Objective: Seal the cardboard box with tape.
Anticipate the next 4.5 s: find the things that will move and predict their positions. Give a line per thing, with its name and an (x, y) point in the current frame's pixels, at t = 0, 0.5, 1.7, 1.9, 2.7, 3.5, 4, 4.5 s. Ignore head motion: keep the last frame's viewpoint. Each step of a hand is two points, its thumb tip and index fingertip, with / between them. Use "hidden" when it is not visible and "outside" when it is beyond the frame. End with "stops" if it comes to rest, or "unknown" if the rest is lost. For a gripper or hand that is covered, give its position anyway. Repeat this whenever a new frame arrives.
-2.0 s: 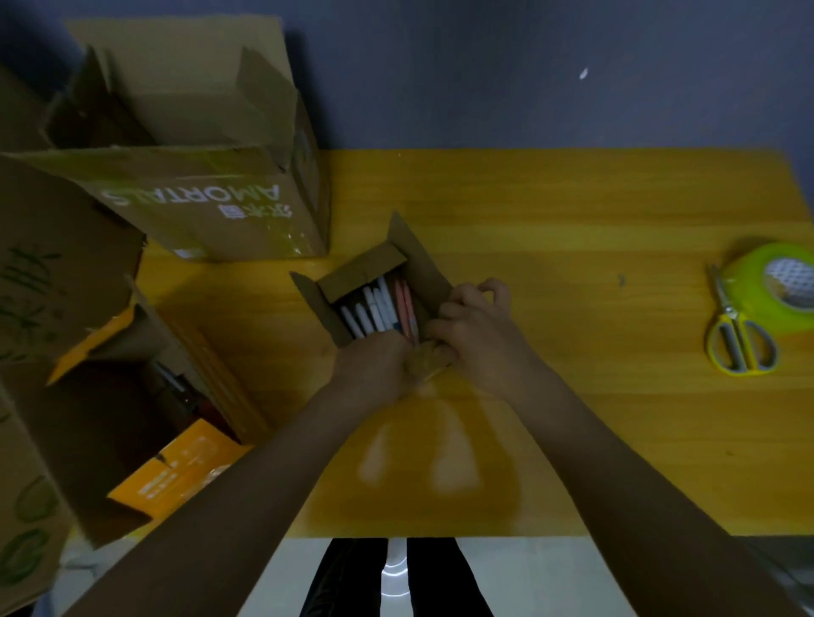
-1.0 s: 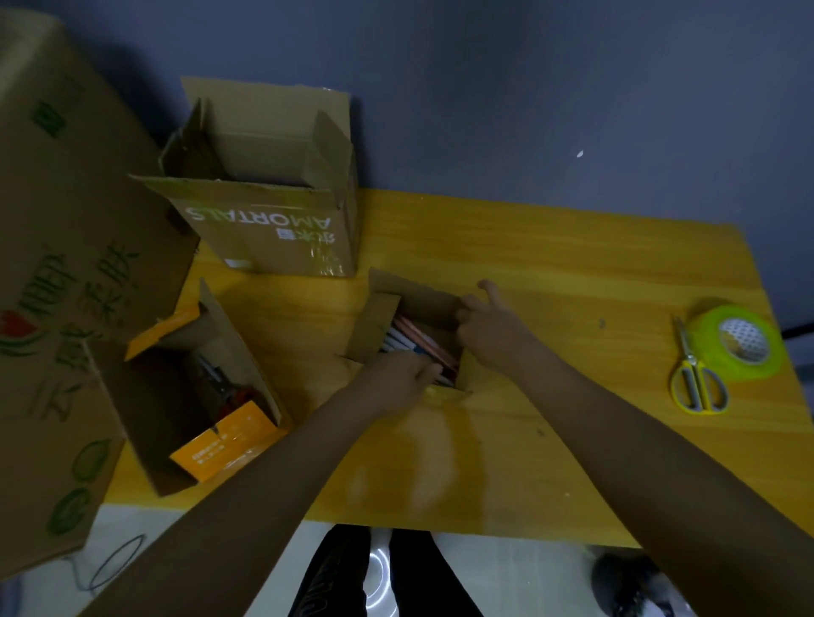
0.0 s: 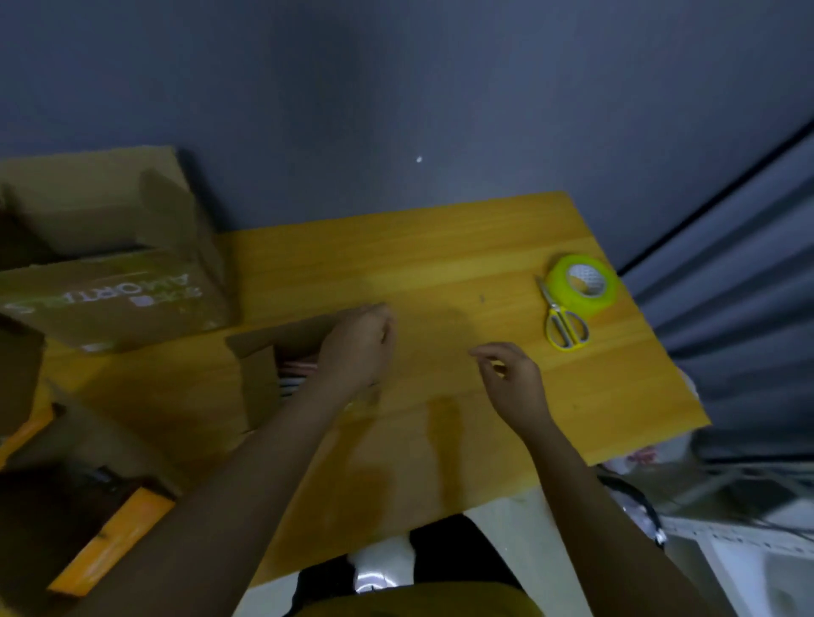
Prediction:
small cardboard box of pens: (303, 371) (320, 382) stops
yellow-handled scissors: (561, 318) (561, 318) (544, 331) (532, 331) (546, 325) stops
yellow-green roll of tape: (582, 282) (582, 282) (583, 274) (598, 260) (594, 265) stops
left hand: (393, 320)/(396, 317) (543, 308)/(536, 308) (530, 329)/(519, 326) (519, 332)/(509, 338) (582, 263)/(578, 247) (538, 271)/(544, 273) (549, 276)/(550, 274) (551, 291)/(545, 290)
right hand: (482, 360)/(469, 354) (591, 310)/(586, 307) (577, 303)/(572, 285) (586, 278)/(587, 260) (588, 295)/(579, 279) (589, 298)/(578, 281) (588, 296)/(577, 281) (576, 287)/(579, 266)

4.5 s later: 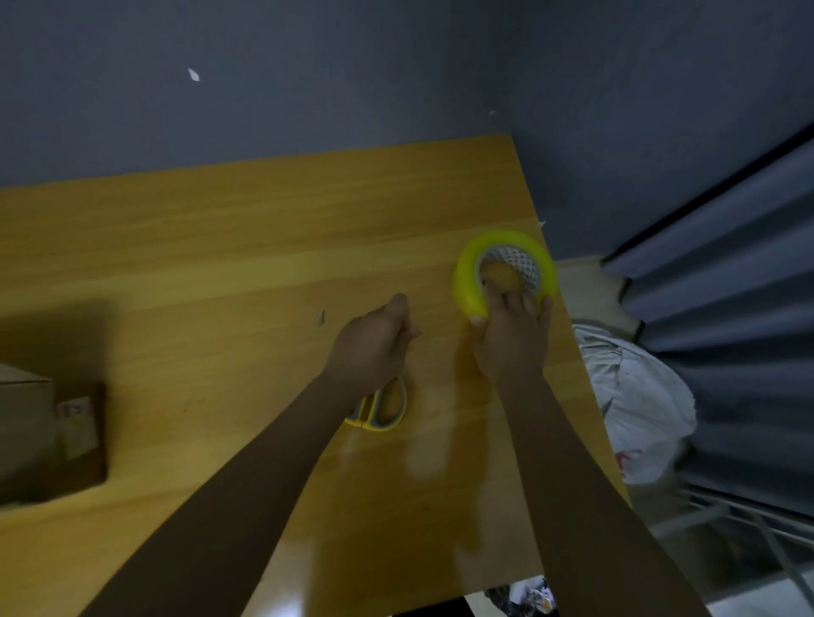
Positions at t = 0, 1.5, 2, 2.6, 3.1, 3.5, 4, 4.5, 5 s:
yellow-handled scissors: (379, 402) (486, 273) (484, 279) (480, 303) (469, 289) (481, 295) (442, 306) (433, 314) (459, 334)
left hand: (415, 323)/(402, 322) (395, 299)/(390, 306) (399, 319)/(388, 324) (388, 318)/(381, 326) (367, 337)/(358, 346) (356, 322)/(351, 332) (353, 327)/(348, 337) (354, 332)/(349, 340) (335, 325)/(329, 332)
right hand: (476, 310)/(490, 273) (481, 300)/(500, 291) (488, 281)/(512, 292) (487, 315)/(497, 286) (473, 300)/(488, 279) (494, 278)/(494, 244) (462, 286)/(450, 274) (457, 268)/(453, 294) (444, 339)/(478, 345)

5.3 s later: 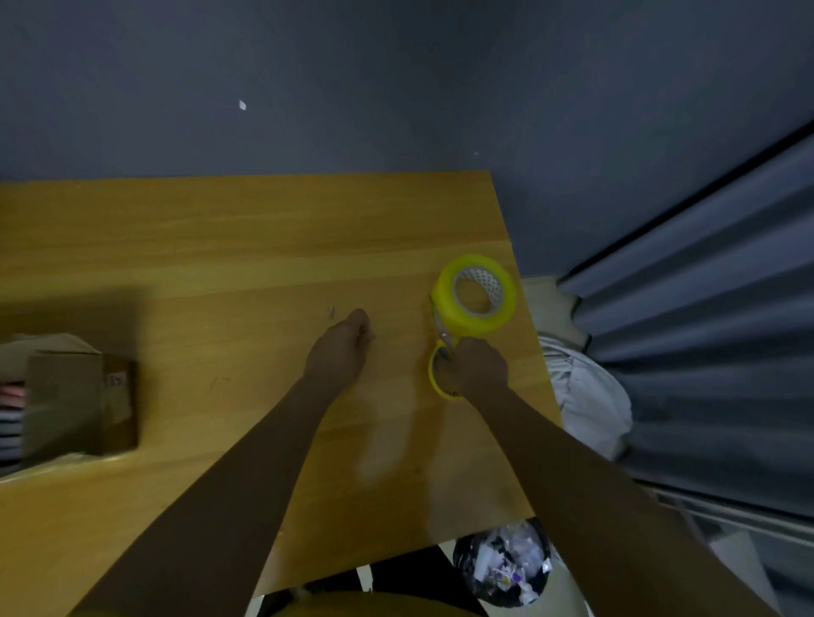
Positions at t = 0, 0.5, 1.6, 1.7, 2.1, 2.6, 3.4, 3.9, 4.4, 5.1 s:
small cardboard box of pens: (61, 405) (61, 405) (61, 405) (61, 405) (61, 405) (64, 404) (68, 374) (83, 368) stops
strip of clear tape: (384, 335) (407, 333) outside outside outside outside outside outside outside outside
left hand: (367, 330)/(362, 335) (383, 323)/(378, 329) outside outside outside outside outside outside outside outside
right hand: (439, 350)/(459, 372) (431, 319)/(437, 300) outside outside outside outside outside outside outside outside

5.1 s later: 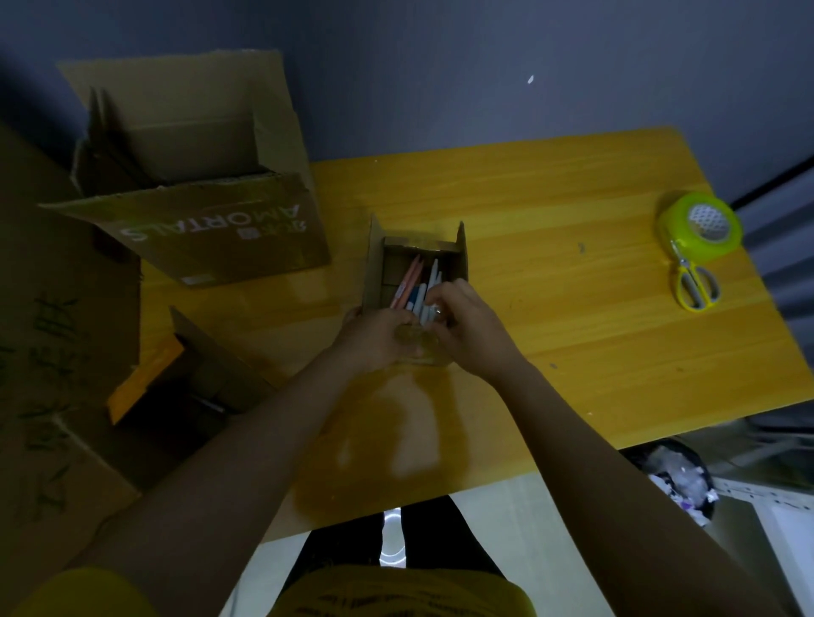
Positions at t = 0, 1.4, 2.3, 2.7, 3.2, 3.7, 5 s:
left hand: (424, 344)/(420, 320) (417, 333)/(415, 335) (398, 332)/(411, 320) (415, 340)/(409, 331) (422, 343)/(406, 334) (421, 343)/(407, 320) (437, 332)/(433, 331)
right hand: (430, 323)/(427, 301) (419, 353)/(425, 302) (419, 347)/(475, 270) (428, 352)/(440, 324) (430, 363)/(450, 350) (429, 355)/(452, 331) (440, 331)/(442, 332)

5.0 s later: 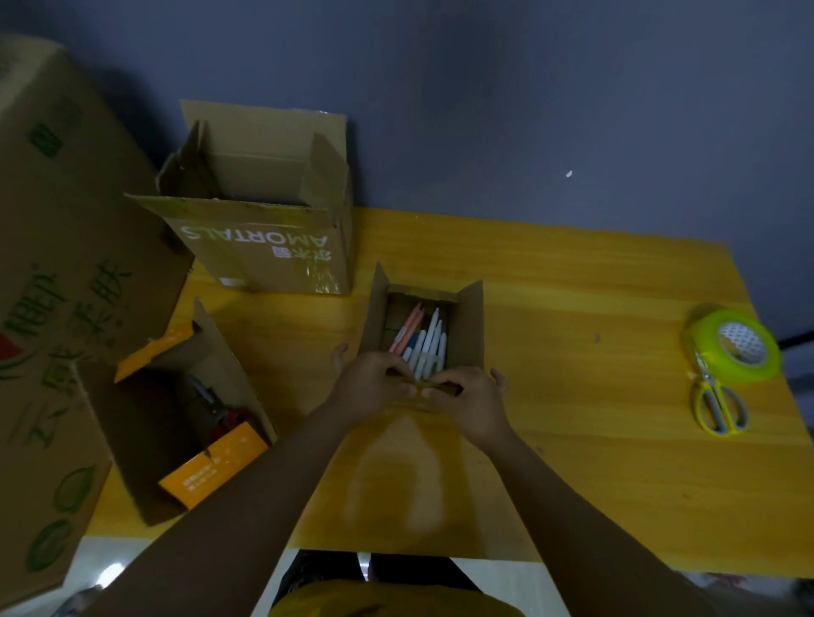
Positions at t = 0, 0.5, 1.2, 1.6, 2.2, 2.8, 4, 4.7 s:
left hand: (419, 379)/(415, 377) (416, 382)/(412, 383) (414, 385)/(410, 379) (412, 384)/(406, 365) (414, 385)/(409, 347) (410, 392)/(403, 375) (407, 384)/(404, 392) (404, 389)/(402, 381)
right hand: (424, 379)/(426, 381) (422, 379)/(424, 383) (427, 394)/(432, 388) (423, 423)/(414, 383) (417, 407)/(413, 380) (412, 386)/(409, 388) (425, 388)/(434, 398) (413, 389)/(432, 396)

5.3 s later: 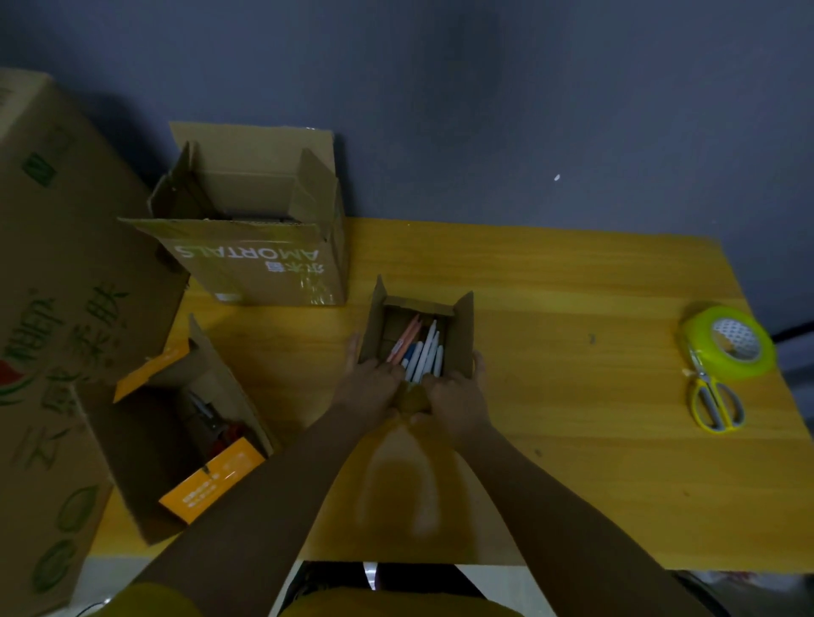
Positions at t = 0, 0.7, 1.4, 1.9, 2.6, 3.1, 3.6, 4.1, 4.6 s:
small cardboard box of pens: (416, 349) (410, 351) (417, 363) (414, 354) (413, 357) (411, 360) (406, 365) (405, 366) (406, 375)
left hand: (395, 403)/(395, 375) (414, 383)/(410, 391) (382, 384)/(393, 381) (379, 347)/(363, 337) (409, 397)/(384, 355) (386, 395)/(365, 387) (365, 369)/(360, 348) (366, 387)/(370, 321) (370, 423)/(382, 369)
right hand: (414, 405)/(428, 388) (425, 390)/(422, 395) (446, 385)/(433, 378) (469, 343)/(461, 337) (436, 407)/(441, 363) (449, 375)/(448, 359) (450, 366)/(453, 352) (429, 344)/(429, 315) (430, 387)/(429, 371)

